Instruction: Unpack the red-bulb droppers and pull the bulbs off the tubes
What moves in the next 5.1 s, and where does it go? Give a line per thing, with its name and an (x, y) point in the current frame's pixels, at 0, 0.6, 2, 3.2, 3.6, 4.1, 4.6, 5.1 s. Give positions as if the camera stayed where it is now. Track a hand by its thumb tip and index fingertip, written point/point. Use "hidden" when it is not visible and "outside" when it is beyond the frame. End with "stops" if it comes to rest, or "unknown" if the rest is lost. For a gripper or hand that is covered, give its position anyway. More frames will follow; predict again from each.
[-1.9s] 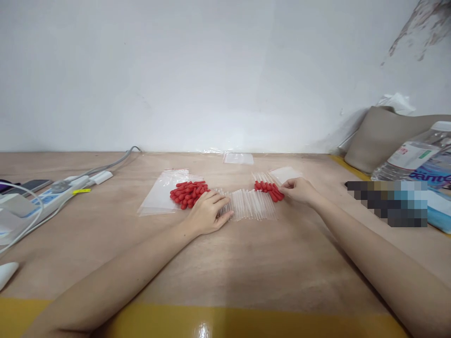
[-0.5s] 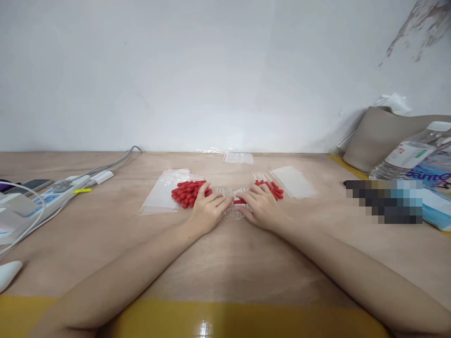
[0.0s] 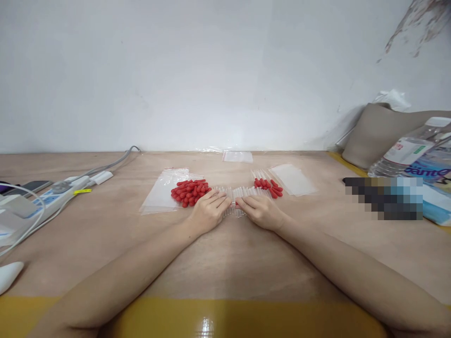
red rubber dropper bulb: (238, 206) (239, 209) (241, 209) (280, 179) (284, 178) hidden hidden hidden
clear glass dropper tube: (232, 206) (232, 208) (234, 209) (226, 192) hidden hidden hidden hidden
left hand: (230, 205)/(233, 204) (231, 210)/(233, 208) (232, 210)/(235, 212) (223, 197)/(229, 198) (236, 214)/(235, 199) (234, 215)/(237, 198) unknown
right hand: (241, 206)/(237, 203) (245, 210)/(236, 207) (245, 205)/(240, 208) (282, 181)/(282, 182) (277, 179)/(280, 182) unknown

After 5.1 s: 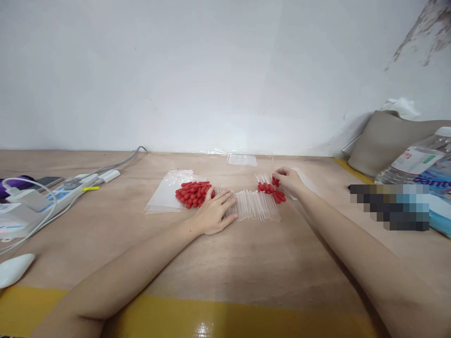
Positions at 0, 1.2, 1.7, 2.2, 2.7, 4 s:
red rubber dropper bulb: (276, 181) (242, 209) (245, 212) (268, 188) (281, 183) hidden
clear glass dropper tube: (273, 165) (236, 209) (237, 212) (229, 191) (231, 195) hidden
left hand: (236, 216)/(239, 199) (234, 207)/(234, 209) (234, 212)/(231, 213) (222, 198)/(228, 193) (230, 203)/(236, 204) (243, 219)/(245, 200)
right hand: (273, 175)/(273, 178) (243, 209)/(243, 209) (246, 211)/(243, 210) (270, 187)/(270, 183) (280, 183)/(282, 185) (268, 175)/(272, 182)

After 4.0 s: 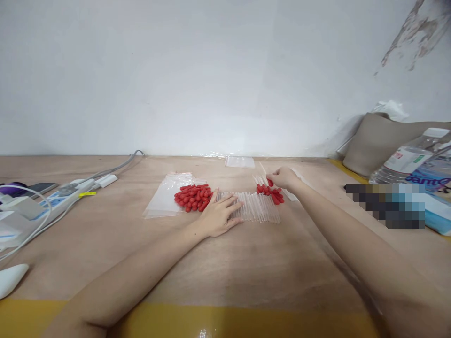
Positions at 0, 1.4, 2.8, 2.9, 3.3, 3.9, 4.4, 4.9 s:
red rubber dropper bulb: (270, 181) (245, 214) (246, 216) (251, 215) (247, 219) (274, 182) (281, 182) (284, 183)
clear glass dropper tube: (264, 170) (238, 214) (238, 216) (238, 216) (238, 218) (223, 188) (230, 196) hidden
left hand: (243, 221)/(244, 202) (234, 215)/(237, 214) (234, 217)/(237, 216) (234, 216)/(238, 215) (235, 218)/(237, 217) (217, 196)/(224, 188) (231, 204)/(235, 205) (241, 220)/(240, 204)
right hand: (266, 176)/(270, 184) (254, 215)/(240, 212) (247, 217)/(243, 213) (243, 217)/(242, 212) (246, 219)/(243, 215) (275, 185)/(268, 179) (278, 185)/(279, 185) (276, 183)/(278, 187)

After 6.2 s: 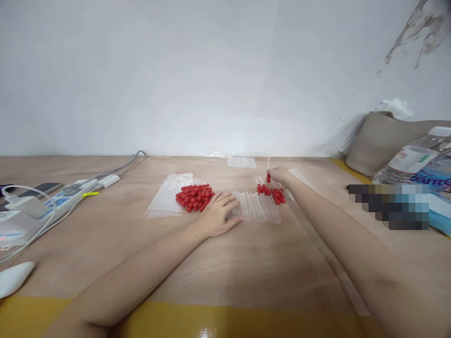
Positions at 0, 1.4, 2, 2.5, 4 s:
red rubber dropper bulb: (268, 177) (250, 217) (272, 199) (287, 187) hidden
clear glass dropper tube: (268, 164) (241, 217) (232, 206) (228, 193) hidden
left hand: (242, 220)/(242, 203) (236, 217)/(236, 218) (225, 210)/(230, 209) (222, 200)/(232, 192) (232, 218)/(235, 207)
right hand: (266, 172)/(267, 177) (254, 216)/(248, 215) (266, 209)/(254, 206) (276, 185)/(280, 185) (282, 182)/(280, 184)

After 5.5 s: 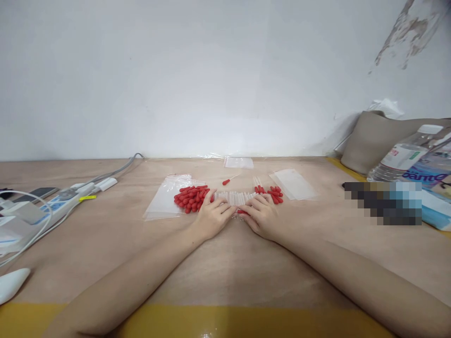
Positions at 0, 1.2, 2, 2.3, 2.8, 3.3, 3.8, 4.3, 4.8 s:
red rubber dropper bulb: (241, 212) (240, 217) (287, 179) (287, 176) (288, 181) (290, 181) hidden hidden hidden
clear glass dropper tube: (233, 211) (235, 217) (226, 191) (226, 197) hidden hidden hidden hidden hidden
clear glass dropper tube: (236, 177) (236, 177) (236, 177) (236, 177) (236, 177) (236, 177) (231, 176) (237, 180) (248, 217)
left hand: (233, 211)/(238, 210) (234, 218)/(238, 219) (219, 197)/(228, 191) (224, 201)/(229, 202) (238, 219)/(238, 202) (236, 218)/(237, 203) (227, 209)/(229, 200) (224, 205)/(225, 189) (243, 222)/(247, 210)
right hand: (241, 214)/(239, 209) (240, 219)/(238, 215) (283, 182)/(282, 178) (285, 179)/(282, 177) (281, 185)/(282, 184) (282, 180)/(280, 183) (234, 179)/(231, 174) (240, 181)/(239, 181) (250, 218)/(244, 215)

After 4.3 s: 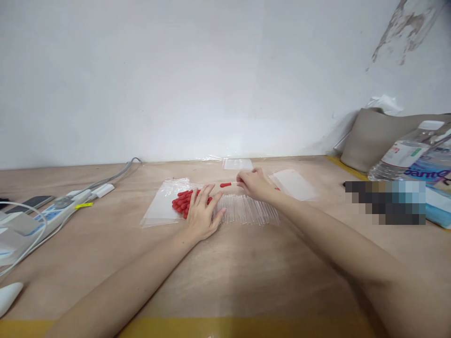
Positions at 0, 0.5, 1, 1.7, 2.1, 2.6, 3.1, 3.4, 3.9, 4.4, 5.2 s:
red rubber dropper bulb: (225, 185) hidden hidden (214, 197) (204, 191) (194, 184) (187, 190) (182, 190) hidden hidden hidden
clear glass dropper tube: (235, 184) (246, 224) (247, 229) (291, 185) (292, 192) (272, 195) (269, 209) hidden hidden hidden hidden
glass dropper with red bulb: hidden hidden hidden hidden hidden hidden hidden hidden hidden (258, 190) (242, 211)
left hand: (223, 209)/(224, 192) (243, 226)/(246, 214) (237, 224)/(233, 225) (212, 199)/(216, 195) (209, 199)/(215, 193) (193, 188)/(197, 181) (192, 190)/(192, 184) (188, 184)/(189, 187) (203, 192)/(204, 188) (233, 218)/(237, 214) (231, 211)/(237, 202)
right hand: (239, 183)/(238, 183) (250, 222)/(244, 219) (255, 224)/(246, 225) (290, 186)/(288, 181) (288, 191)/(286, 192) (277, 196)/(274, 199) (267, 212)/(269, 210) (270, 204)/(273, 210) (270, 206)/(268, 209) (258, 189)/(266, 195) (254, 211)/(251, 211)

